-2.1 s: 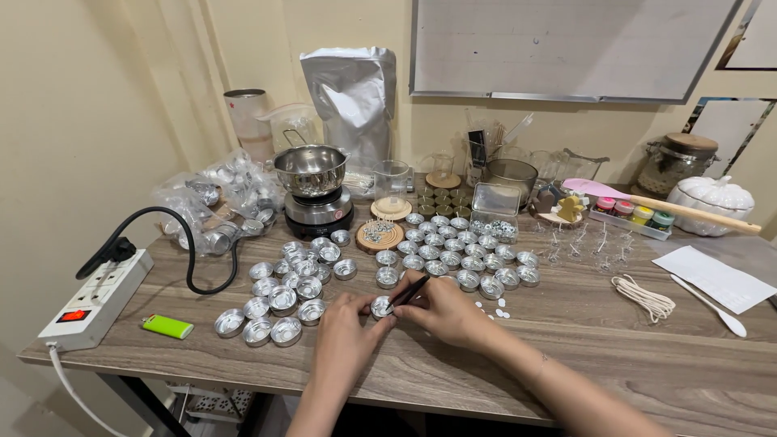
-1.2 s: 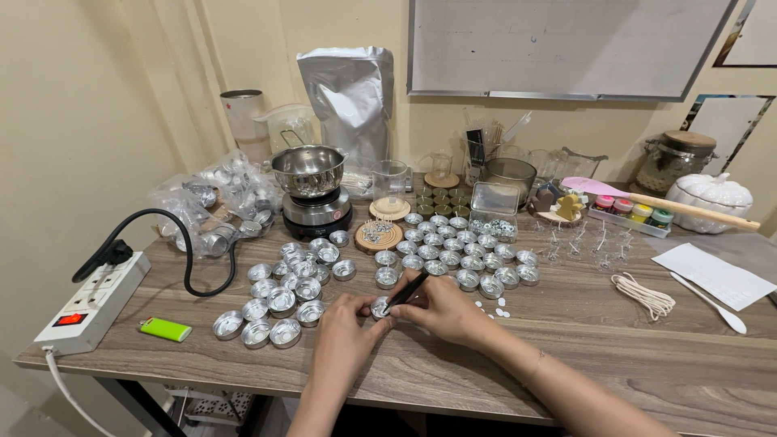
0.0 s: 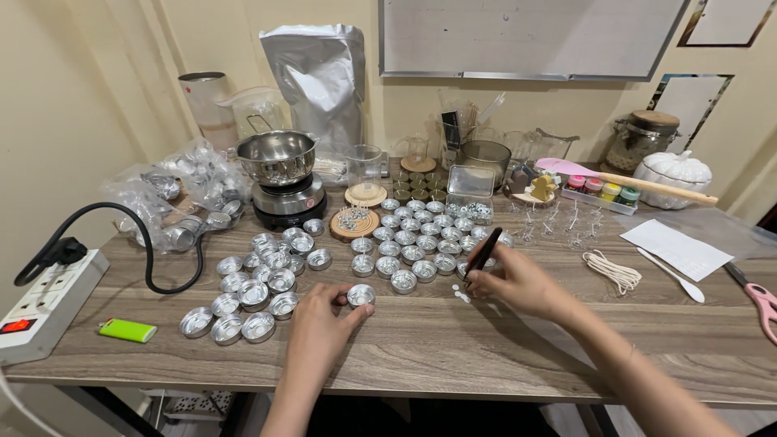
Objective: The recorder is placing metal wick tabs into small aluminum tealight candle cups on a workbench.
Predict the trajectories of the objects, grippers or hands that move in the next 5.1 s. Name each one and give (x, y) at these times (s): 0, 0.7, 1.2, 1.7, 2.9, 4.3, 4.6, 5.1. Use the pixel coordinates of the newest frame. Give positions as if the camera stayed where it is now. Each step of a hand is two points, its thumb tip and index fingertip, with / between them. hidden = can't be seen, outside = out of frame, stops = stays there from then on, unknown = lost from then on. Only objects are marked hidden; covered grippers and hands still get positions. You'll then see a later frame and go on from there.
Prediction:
black tweezers: (482, 254) (369, 199) (374, 202) (385, 203) (384, 275) (432, 234) (406, 285) (399, 292)
aluminum tealight cup: (361, 296) (359, 293) (357, 292) (357, 292) (354, 291) (378, 282) stops
aluminum tealight cup: (318, 259) (318, 259) (318, 259) (318, 259) (318, 259) (365, 304) (371, 316) (371, 311)
left hand: (375, 312)/(351, 293) (372, 308)/(349, 290) (370, 308)/(348, 291) (369, 306)/(348, 285) (366, 305)/(348, 283) (361, 323)/(361, 307) (387, 335)/(358, 297) (386, 329)/(365, 301)
right hand: (471, 275)/(470, 264) (353, 216)/(364, 209) (359, 219)/(367, 215) (365, 217)/(370, 212) (369, 292)/(376, 283) (409, 244)/(413, 241) (390, 305)/(393, 295) (385, 313)/(387, 301)

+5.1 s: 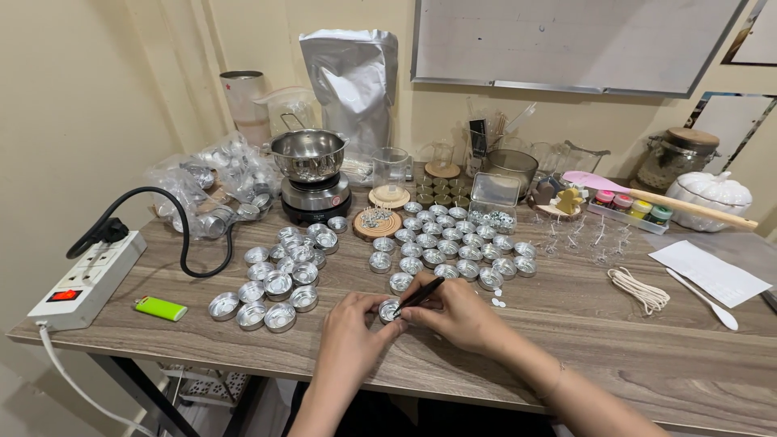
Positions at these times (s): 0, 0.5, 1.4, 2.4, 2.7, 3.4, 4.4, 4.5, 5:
black tweezers: (420, 294) (423, 288) (418, 292) (421, 287) (425, 282) (519, 271) (398, 200) (398, 200) (407, 198)
aluminum tealight cup: (391, 311) (391, 311) (390, 311) (390, 310) (392, 311) (391, 310) (374, 296) stops
left hand: (405, 329)/(385, 300) (407, 328)/(385, 302) (406, 330)/(386, 298) (406, 329)/(385, 301) (406, 330)/(385, 304) (404, 328)/(383, 302) (383, 310)/(364, 287) stops
right hand: (405, 313)/(408, 302) (406, 305)/(411, 296) (402, 312)/(407, 302) (403, 306)/(411, 301) (407, 299)/(412, 298) (502, 286)/(503, 279) (382, 213)/(391, 206) (384, 213)/(392, 205) (393, 207)/(400, 207)

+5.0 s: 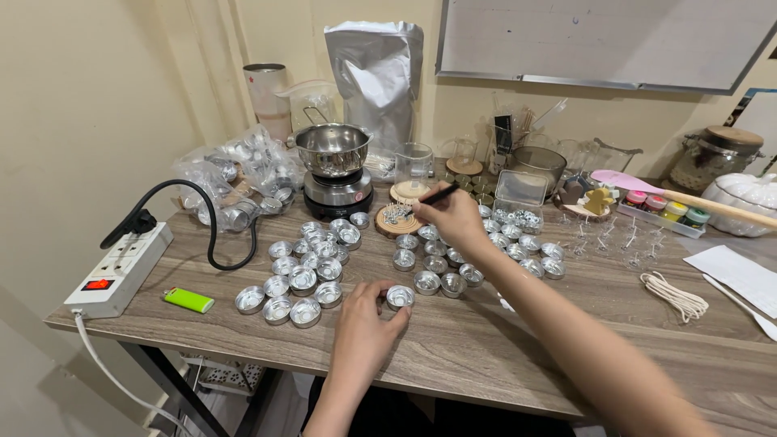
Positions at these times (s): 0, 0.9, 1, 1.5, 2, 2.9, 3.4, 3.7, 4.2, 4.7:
black tweezers: (433, 199) (437, 283) (438, 284) (443, 277) (497, 240) (463, 259) (436, 293) stops
aluminum tealight cup: (399, 297) (404, 301) (404, 301) (399, 297) (410, 278) stops
left hand: (406, 311)/(387, 287) (410, 318)/(395, 289) (410, 318)/(394, 289) (406, 314)/(389, 287) (367, 253)/(361, 244) (396, 296)/(391, 292) (413, 337)/(407, 293) (417, 339)/(405, 302) (415, 342)/(402, 305) (415, 341)/(400, 305)
right hand: (418, 207)/(425, 207) (417, 300)/(424, 295) (418, 302)/(425, 295) (423, 295)/(427, 287) (473, 247)/(475, 244) (445, 270)/(446, 266) (422, 310)/(422, 302) stops

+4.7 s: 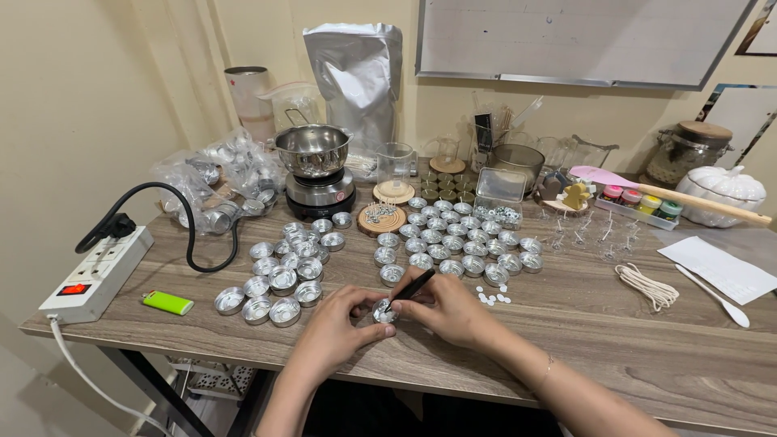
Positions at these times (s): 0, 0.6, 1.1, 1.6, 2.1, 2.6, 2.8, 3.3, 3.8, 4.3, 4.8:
black tweezers: (412, 288) (451, 263) (511, 270) (437, 203) (394, 195) (399, 196) (398, 199) (401, 195) (414, 281) (412, 285) (409, 288)
right hand: (396, 307)/(398, 300) (429, 280)/(430, 277) (494, 285)/(497, 283) (416, 216)/(425, 211) (377, 209)/(387, 207) (383, 205)/(389, 207) (382, 209)/(389, 210) (386, 207)/(390, 205) (394, 296)/(399, 294) (391, 300)/(396, 296) (390, 303)/(396, 296)

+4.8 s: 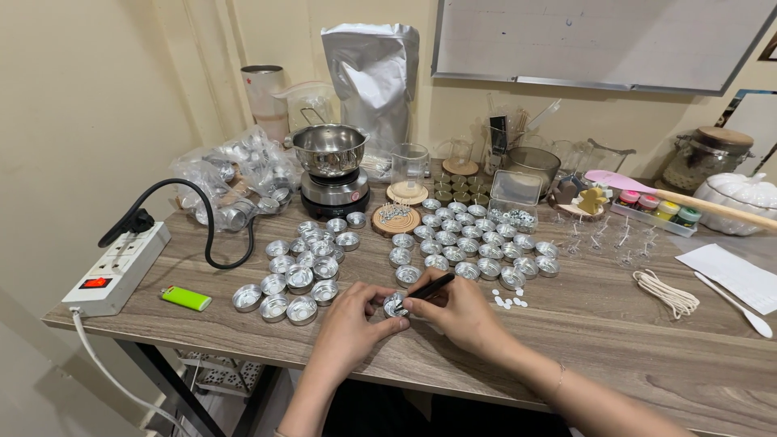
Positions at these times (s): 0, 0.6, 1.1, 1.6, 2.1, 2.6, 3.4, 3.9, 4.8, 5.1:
black tweezers: (426, 290) (478, 231) (480, 237) (478, 246) (467, 242) (473, 232) (439, 253) (443, 264) (414, 300) (411, 302)
aluminum tealight cup: (396, 306) (405, 306) (430, 299) stops
left hand: (409, 328)/(388, 298) (416, 327)/(392, 280) (442, 318)/(412, 280) (420, 302)/(404, 278) (384, 290)/(376, 271) (327, 300)/(312, 282) (375, 305)/(367, 309) (418, 340)/(383, 286) (396, 332)/(374, 286) (397, 335)/(374, 287)
right hand: (407, 305)/(412, 298) (454, 236)/(456, 233) (467, 241)/(469, 237) (459, 256)/(463, 242) (445, 251)/(452, 237) (449, 242)/(455, 227) (417, 268)/(419, 253) (424, 283)/(424, 271) (400, 314)/(401, 306) (396, 317)/(400, 308)

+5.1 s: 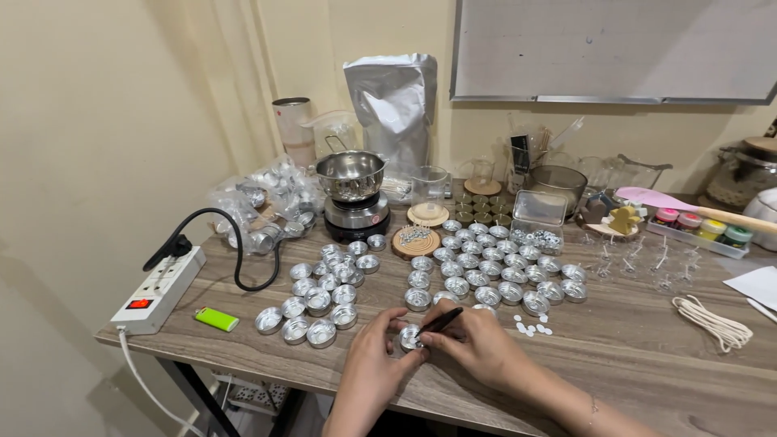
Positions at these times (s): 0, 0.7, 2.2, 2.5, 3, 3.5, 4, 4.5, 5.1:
black tweezers: (438, 323) (439, 320) (437, 217) (427, 209) (433, 215) (448, 303) (446, 309) (449, 313) (543, 272)
aluminum tealight cup: (412, 337) (412, 338) (409, 332) (404, 328) (406, 329) (413, 329) (410, 330) (412, 331) (434, 324)
left hand: (425, 355)/(402, 307) (426, 357)/(404, 309) (418, 343)/(403, 305) (416, 345)/(401, 307) (416, 344)/(401, 308) (422, 347)/(399, 296) (421, 348)/(398, 298) (422, 348)/(398, 297) (441, 339)/(419, 288)
right hand: (424, 338)/(428, 329) (424, 336)/(427, 329) (420, 226)/(430, 223) (412, 219)/(421, 212) (418, 221)/(426, 216) (430, 316)/(431, 317) (427, 320)/(431, 320) (427, 326)/(431, 320) (527, 267)/(524, 263)

